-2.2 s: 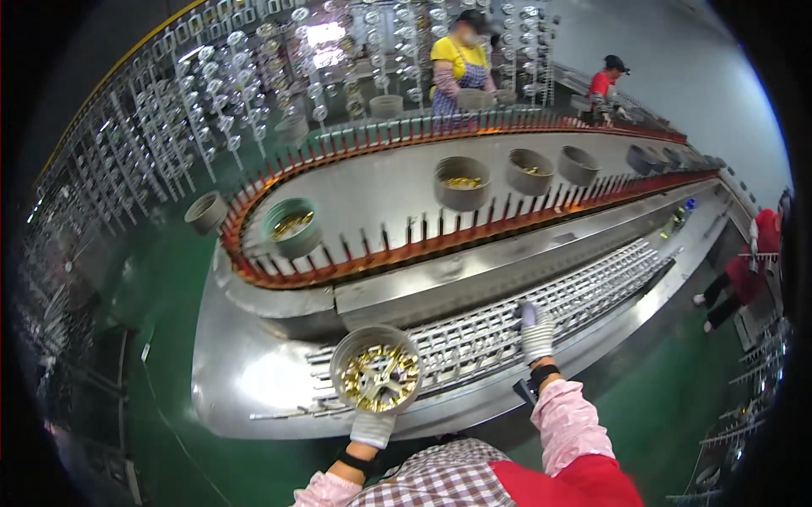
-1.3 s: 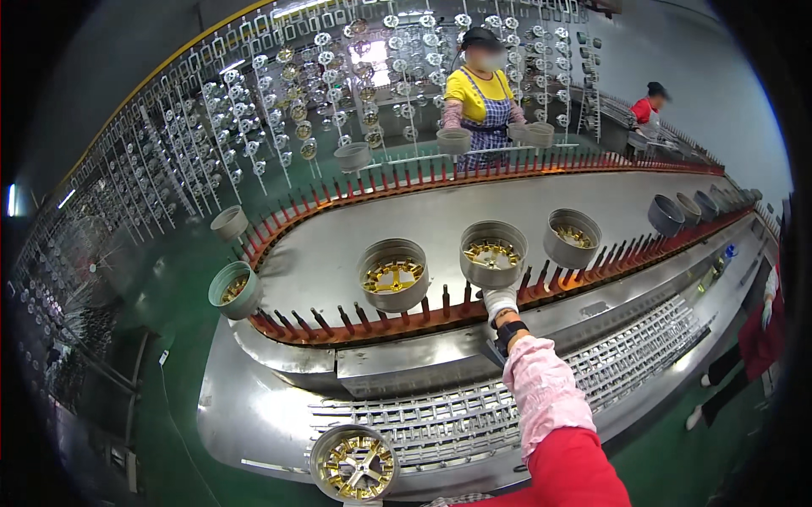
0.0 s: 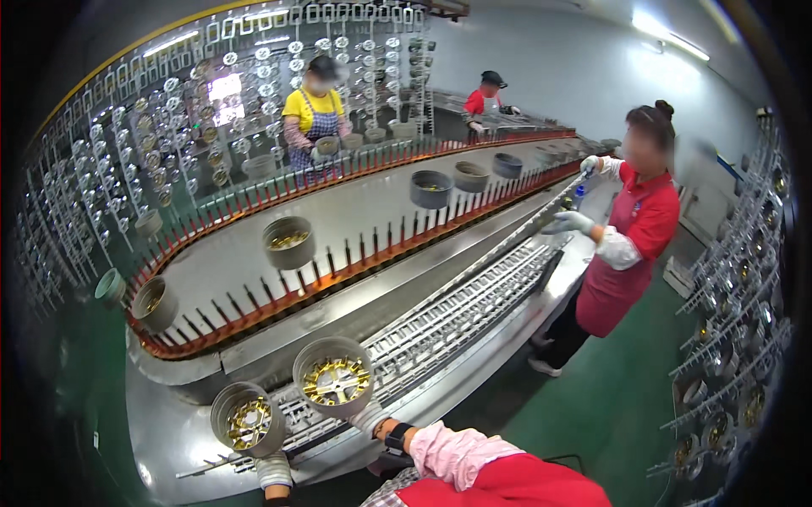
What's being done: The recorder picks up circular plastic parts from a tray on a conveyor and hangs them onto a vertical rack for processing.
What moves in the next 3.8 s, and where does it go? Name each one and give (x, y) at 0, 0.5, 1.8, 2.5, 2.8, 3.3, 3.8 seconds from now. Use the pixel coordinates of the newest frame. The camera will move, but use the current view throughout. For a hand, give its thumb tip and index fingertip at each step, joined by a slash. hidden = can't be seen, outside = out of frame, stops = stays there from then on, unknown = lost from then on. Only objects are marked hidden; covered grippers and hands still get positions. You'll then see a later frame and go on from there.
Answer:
gray circular part with gold center: (247, 420) (271, 413) (324, 421) (393, 358) (401, 349) (465, 307) (496, 296)
gray circular part with gold center: (334, 376) (389, 356) (410, 375) (477, 300) (485, 288) (554, 229) (539, 252)
gray circular part with gold center: (471, 176) (471, 176) (477, 156) (537, 239) (545, 234) (546, 237) (528, 268)
long metal rack with pegs: (374, 399) (399, 390) (451, 366) (500, 328) (514, 304) (532, 292) (531, 302)
left hand: (277, 452)/(273, 447) (308, 451)/(304, 450) (383, 430)/(375, 435) (436, 374)/(432, 380) (442, 365)/(437, 371) (518, 323)/(508, 326) (526, 300)/(517, 301)
right hand: (341, 407)/(335, 397) (388, 404)/(378, 395) (460, 185)/(455, 185) (523, 285)/(515, 282) (528, 279)/(520, 274) (527, 280)/(519, 272) (541, 198)/(540, 198)

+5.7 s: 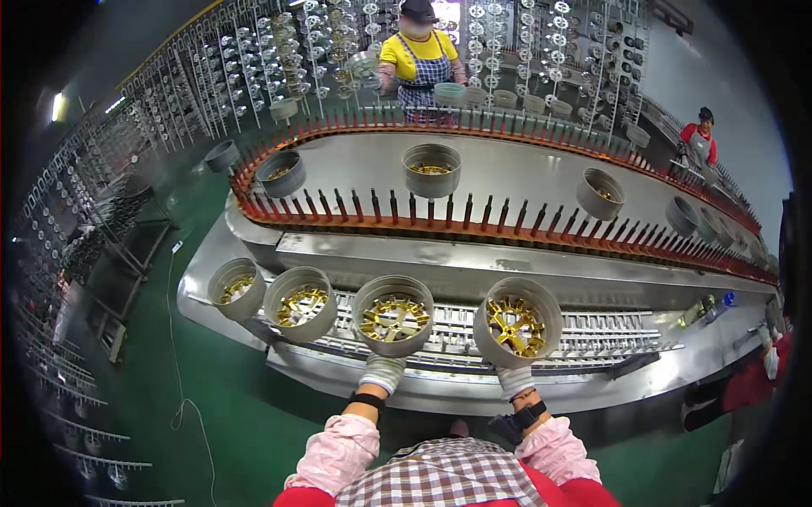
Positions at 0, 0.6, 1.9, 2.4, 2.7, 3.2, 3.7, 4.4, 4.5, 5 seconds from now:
gray circular part with gold center: (237, 288) (228, 292) (294, 330) (368, 294) (349, 309) (310, 313) (313, 309) (292, 314) (312, 304) (417, 330)
gray circular part with gold center: (299, 304) (289, 306) (336, 347) (398, 312) (386, 321) (359, 320) (362, 316) (339, 320) (355, 312) (439, 336)
gray circular part with gold center: (393, 316) (374, 315) (391, 357) (440, 326) (437, 328) (422, 321) (425, 319) (404, 319) (411, 316) (467, 338)
gray circular part with gold center: (518, 322) (494, 330) (540, 350) (584, 323) (576, 330) (558, 331) (556, 329) (531, 330) (535, 328) (600, 339)
gray-green circular part with gold center: hidden (699, 218) (654, 209) (714, 211) (703, 290) (670, 323) (657, 322) (664, 329) (662, 329) (596, 346)
long metal rack with pegs: (438, 357) (411, 357) (498, 384) (531, 364) (536, 365) (537, 363) (537, 360) (528, 358) (530, 357) (522, 365)
left hand: (399, 354)/(400, 343) (385, 349)/(387, 337) (486, 386)/(481, 379) (519, 359)/(513, 358) (518, 367)/(511, 362) (512, 361)/(507, 351) (508, 360)/(507, 350) (489, 355)/(491, 341) (491, 354)/(491, 341) (527, 375)/(518, 368)
right hand: (488, 356)/(493, 338) (463, 367)/(470, 348) (621, 234)/(619, 233) (673, 224)/(667, 223) (643, 325)/(642, 314) (608, 349)/(607, 337) (602, 348)/(602, 336) (598, 356)/(600, 344) (598, 359)/(598, 349) (695, 295)/(693, 287)

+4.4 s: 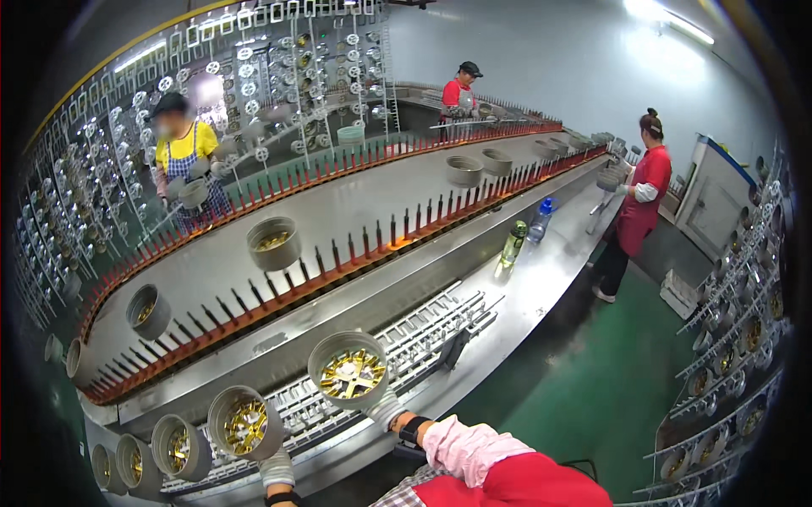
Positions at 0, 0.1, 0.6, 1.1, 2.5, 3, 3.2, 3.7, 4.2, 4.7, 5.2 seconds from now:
gray circular part with gold center: (108, 469) (112, 459) (126, 460) (157, 447) hidden hidden hidden (251, 495) (168, 479) hidden hidden
gray circular part with gold center: (137, 465) (141, 456) (153, 460) (185, 455) hidden hidden hidden (278, 478) (240, 459) hidden hidden
gray circular part with gold center: (180, 447) (183, 443) (189, 453) (219, 454) (227, 446) (254, 447) (267, 447) (313, 444) (333, 419) outside hidden
gray circular part with gold center: (245, 423) (246, 421) (243, 442) (272, 449) (283, 426) (308, 421) (321, 418) (361, 408) (435, 378) (468, 433) outside
gray-green circular part with gold center: (349, 369) (361, 364) (343, 399) (369, 411) (387, 368) (450, 317) (454, 320) (506, 306) (529, 371) (548, 438) (560, 499)
gray circular part with gold center: (496, 161) (496, 161) (496, 161) (478, 178) (503, 279) (496, 289) (496, 293) (552, 259) (581, 306) (610, 364) (635, 430)
long metal rack with pegs: (294, 437) (298, 435) (285, 449) (313, 457) (334, 431) (360, 420) (372, 414) (408, 396) (375, 454) outside hidden
left hand: (274, 446)/(269, 433) (276, 443)/(270, 432) (294, 456)/(285, 452) (315, 442)/(314, 447) (326, 434)/(324, 429) (370, 388)/(362, 388) (378, 384)/(375, 383) (370, 424)/(380, 404) (397, 449)/(401, 418) outside/(519, 506) unknown
right hand: (357, 405)/(354, 391) (363, 406)/(361, 395) (459, 265)/(452, 258) (469, 205)/(471, 201) (467, 337)/(462, 336) (453, 337)/(449, 335) (457, 338)/(453, 336) (520, 321)/(510, 316) (536, 360)/(526, 357) (529, 393)/(516, 393) (532, 403)/(519, 405)

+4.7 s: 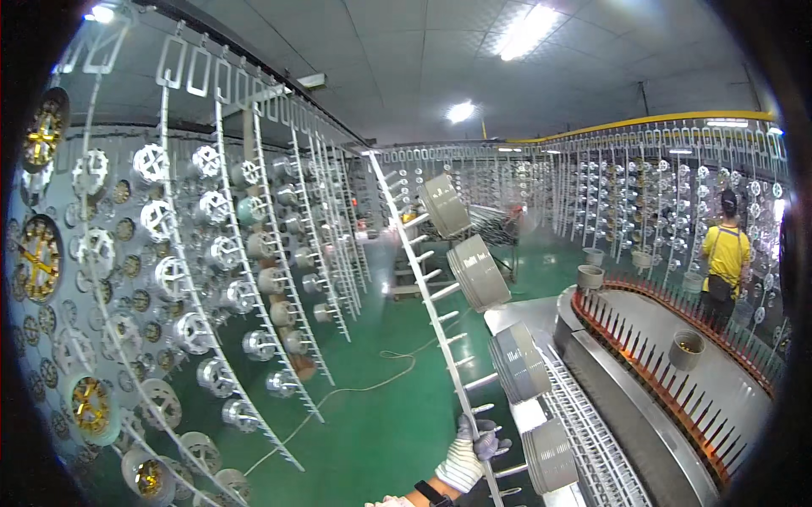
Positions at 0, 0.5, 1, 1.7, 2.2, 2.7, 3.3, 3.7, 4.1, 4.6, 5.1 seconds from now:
gray circular part with gold center: (444, 205) (296, 142) (267, 119) (270, 137) (253, 145) hidden hidden hidden hidden hidden hidden
gray circular part with gold center: (478, 273) (329, 201) (287, 155) (280, 185) (256, 197) (234, 199) hidden hidden hidden hidden hidden
gray circular part with gold center: (518, 363) (374, 281) (315, 208) (297, 242) (267, 249) (248, 260) hidden hidden hidden hidden hidden
gray circular part with gold center: (548, 456) (419, 367) (344, 273) (317, 297) (283, 301) (264, 309) hidden hidden hidden hidden hidden
gray-green circular part with gold center: (533, 458) (471, 455) (378, 346) (338, 349) (303, 347) (287, 351) hidden hidden hidden hidden hidden
gray circular part with gold center: outside (494, 494) (395, 390) (351, 376) (316, 372) (302, 373) hidden hidden hidden hidden hidden
long metal rack with pegs: (462, 399) (330, 330) (287, 251) (265, 260) (238, 275) (222, 283) hidden hidden hidden hidden hidden
long metal rack with pegs: hidden hidden hidden hidden hidden hidden hidden hidden (550, 404) (552, 420) (562, 399)
left hand: (462, 419)/(490, 429) (328, 336)/(355, 344) (280, 249)/(296, 255) (269, 271)/(281, 277) (245, 288)/(238, 291) (223, 289)/(215, 289) (348, 272)/(340, 268) (438, 286)/(438, 288) (511, 322)/(513, 323) (525, 352)/(531, 350) (526, 297)/(529, 298)
right hand: outside outside outside (478, 486)/(484, 482) (457, 472)/(463, 468) (437, 446)/(445, 447) (480, 398)/(485, 400) (499, 393)/(503, 397) (511, 409)/(516, 415) (486, 403)/(489, 413) (567, 433)/(576, 418)

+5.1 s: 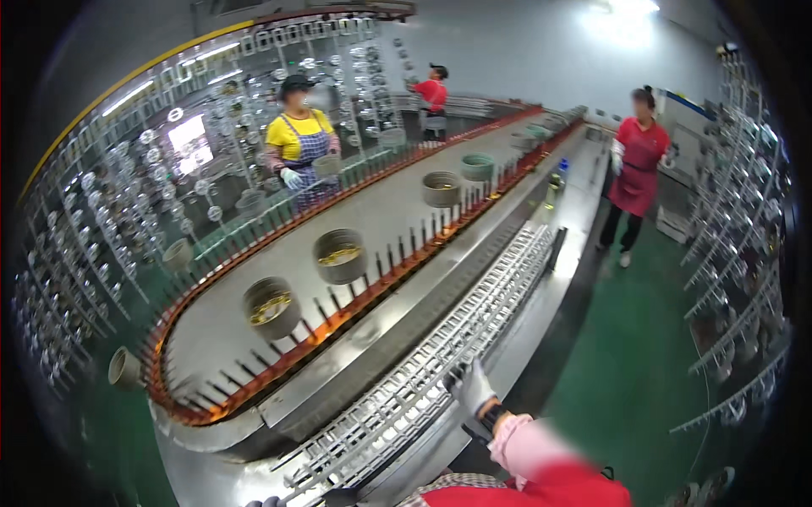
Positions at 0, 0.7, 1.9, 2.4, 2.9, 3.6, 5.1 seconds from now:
long metal rack with pegs: (438, 393) (482, 359) (501, 291) (512, 272) (523, 262) (539, 232) (542, 254)
gray circular part with gold center: (339, 256) (339, 256) (339, 256) (312, 290) (277, 232) (436, 306) (534, 244)
green circular part with gold center: (477, 166) (477, 166) (477, 166) (477, 166) (477, 166) (477, 166) (537, 197)
left hand: outside/(278, 502) outside (374, 355)/(356, 354) (337, 324)/(331, 329) (297, 265)/(281, 271) (392, 332)/(401, 327) (524, 286)/(517, 291)
right hand: (468, 370)/(460, 363) (508, 326)/(491, 332) (521, 281)/(517, 268) (522, 266)/(517, 259) (531, 256)/(527, 249) (537, 225)/(534, 218) (539, 210)/(527, 217)

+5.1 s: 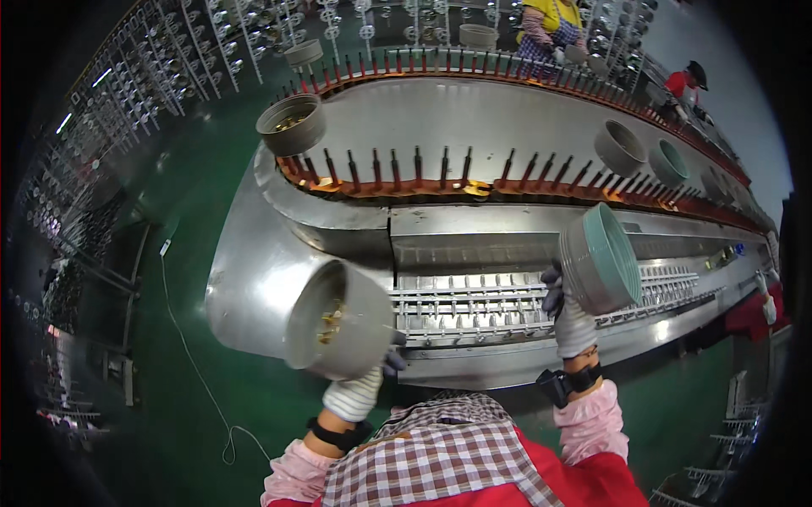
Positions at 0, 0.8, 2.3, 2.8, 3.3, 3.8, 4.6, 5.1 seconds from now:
long metal rack with pegs: (488, 340) (488, 340) (643, 314) (621, 330) (618, 325) (637, 326) (677, 310) (678, 313)
gray circular part with gold center: (339, 319) (491, 330) (558, 325) (539, 313) (536, 301) (540, 321) (678, 304) (663, 311)
green circular part with gold center: (600, 259) (593, 315) (609, 314) (590, 298) (587, 289) (569, 317) (651, 305) (645, 299)
green circular part with gold center: (667, 162) (667, 162) (703, 126) (694, 277) (667, 290) (595, 314) (642, 302) (650, 288)
gray circular part with gold center: hidden (726, 194) (726, 194) (726, 194) (726, 194) (726, 194) (738, 246) (710, 284)
left hand: (388, 340)/(394, 333) (483, 355)/(482, 329) (538, 355)/(534, 339) (520, 351)/(515, 352) (520, 340)/(511, 340) (529, 363)/(517, 358) (653, 323)/(648, 317) (650, 317)/(646, 309)
right hand: (569, 281)/(555, 268) (580, 329)/(573, 316) (657, 140)/(646, 132) (664, 303)/(662, 298) (648, 314)/(643, 305) (682, 214)/(678, 203) (713, 267)/(712, 263) (685, 299)/(683, 290)

